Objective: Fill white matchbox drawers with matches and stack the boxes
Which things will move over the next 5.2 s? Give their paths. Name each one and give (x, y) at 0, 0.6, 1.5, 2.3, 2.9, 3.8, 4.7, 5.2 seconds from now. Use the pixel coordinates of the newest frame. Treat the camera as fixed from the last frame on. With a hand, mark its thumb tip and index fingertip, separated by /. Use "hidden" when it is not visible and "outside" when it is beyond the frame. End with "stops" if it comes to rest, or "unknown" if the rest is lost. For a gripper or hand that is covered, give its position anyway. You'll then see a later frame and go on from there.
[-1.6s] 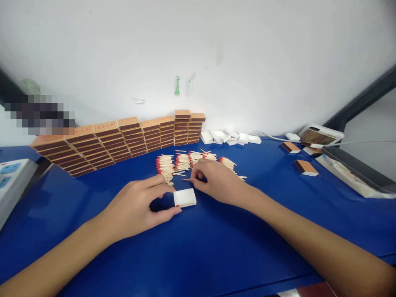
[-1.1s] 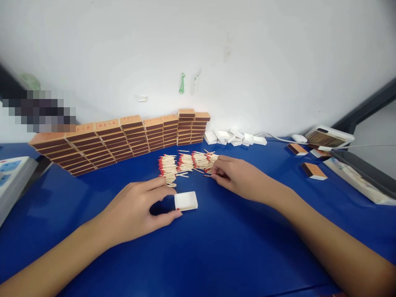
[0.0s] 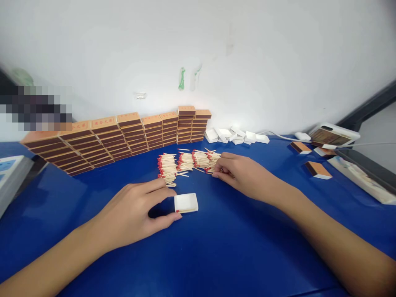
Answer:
small bunch of red-tipped matches: (209, 172) (208, 172) (187, 208) (186, 209) hidden hidden hidden hidden
red-tipped match: (184, 175) (184, 175) (184, 175) (185, 179) (186, 200) hidden hidden hidden
right hand: (216, 172)/(221, 177) (215, 171)/(219, 176) (191, 201)/(194, 203) (193, 177)/(194, 179) (193, 195)/(194, 197) (213, 168)/(213, 167) (216, 171)/(221, 177) (213, 174)/(216, 179)

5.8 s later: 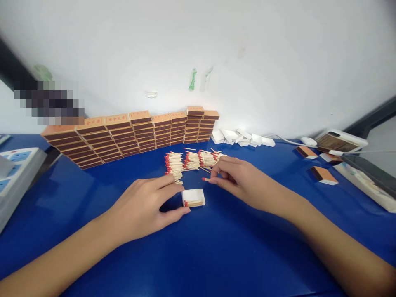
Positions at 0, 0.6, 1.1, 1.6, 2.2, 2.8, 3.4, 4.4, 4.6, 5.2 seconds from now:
small bunch of red-tipped matches: (208, 180) (194, 201) hidden hidden hidden hidden hidden hidden hidden hidden
small bunch of red-tipped matches: hidden hidden (214, 171) (216, 173) (213, 174) (195, 198) hidden hidden hidden hidden
red-tipped match: hidden hidden hidden hidden hidden hidden (204, 170) (204, 175) (199, 186) hidden
right hand: (211, 178)/(215, 183) (213, 176)/(213, 176) (221, 172)/(225, 176) (225, 173)/(228, 178) (221, 172)/(224, 178) (202, 195)/(203, 198) (209, 171)/(213, 174) (215, 175)/(214, 178) (210, 184)/(210, 188) (215, 168)/(213, 169)

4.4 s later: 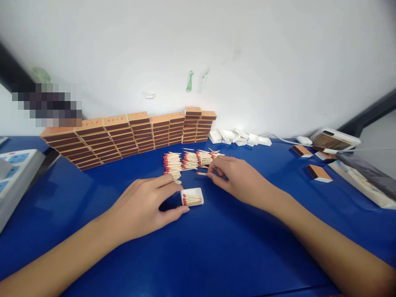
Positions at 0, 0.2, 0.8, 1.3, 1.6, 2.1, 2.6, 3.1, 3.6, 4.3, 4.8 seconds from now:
red-tipped match: (202, 174) (197, 184) hidden hidden hidden hidden hidden hidden hidden hidden hidden
small bunch of red-tipped matches: hidden hidden (206, 166) (204, 172) (203, 170) (201, 170) (208, 174) (212, 176) (213, 176) (193, 196) hidden
right hand: (213, 174)/(212, 177) (208, 183)/(208, 186) (213, 168)/(211, 168) (211, 171)/(212, 174) (208, 171)/(207, 171) (207, 169)/(207, 171) (212, 174)/(216, 178) (218, 176)/(222, 180) (218, 175)/(222, 180) (199, 193)/(204, 196) (217, 180)/(224, 185)

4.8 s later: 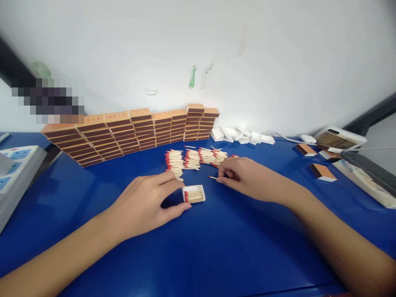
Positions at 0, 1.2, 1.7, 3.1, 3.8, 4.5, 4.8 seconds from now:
small bunch of red-tipped matches: (213, 177) (211, 175) (195, 192) hidden hidden hidden hidden
small bunch of red-tipped matches: hidden hidden hidden (219, 168) (218, 168) (217, 168) (198, 189)
right hand: (220, 178)/(226, 183) (219, 175)/(221, 180) (205, 188)/(204, 191) (225, 168)/(226, 173) (223, 167)/(221, 169) (220, 168)/(222, 172) (205, 187)/(206, 190)

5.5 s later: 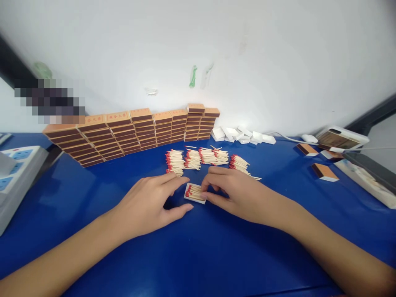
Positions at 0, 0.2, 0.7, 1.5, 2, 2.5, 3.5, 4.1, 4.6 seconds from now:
small bunch of red-tipped matches: hidden hidden hidden (201, 169) (205, 171) (196, 188) hidden hidden hidden
left hand: (188, 203)/(190, 183) (188, 199)/(190, 184) (187, 200)/(188, 190) (185, 202)/(185, 190) (186, 201)/(185, 189) (186, 201)/(187, 190) (186, 203)/(186, 193) stops
right hand: (204, 193)/(207, 196) (203, 193)/(207, 197) (201, 175)/(205, 178) (207, 170)/(209, 172) (209, 172)/(217, 180) (202, 187)/(208, 192) (201, 183)/(199, 184) (200, 174)/(201, 175) (199, 176)/(200, 177)

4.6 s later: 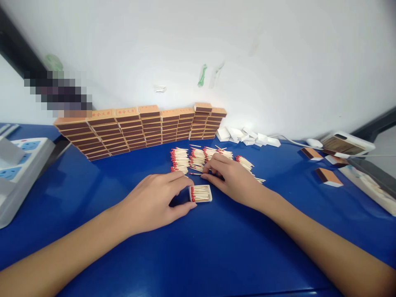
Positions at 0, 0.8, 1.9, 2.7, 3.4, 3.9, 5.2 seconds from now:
small bunch of red-tipped matches: (197, 174) (199, 186) hidden hidden hidden hidden hidden
red-tipped match: hidden hidden (197, 169) (200, 171) (198, 184) hidden hidden
red-tipped match: hidden hidden hidden hidden hidden (198, 172) (197, 185)
left hand: (192, 202)/(191, 190) (190, 197)/(191, 186) (192, 201)/(192, 191) (191, 200)/(191, 190) (191, 197)/(190, 187) (191, 198)/(190, 188) (190, 194)/(190, 183)
right hand: (205, 174)/(206, 176) (211, 184)/(213, 188) (203, 170)/(204, 172) (206, 170)/(208, 172) (204, 180)/(204, 182) (207, 170)/(207, 173) (206, 183)/(206, 186)

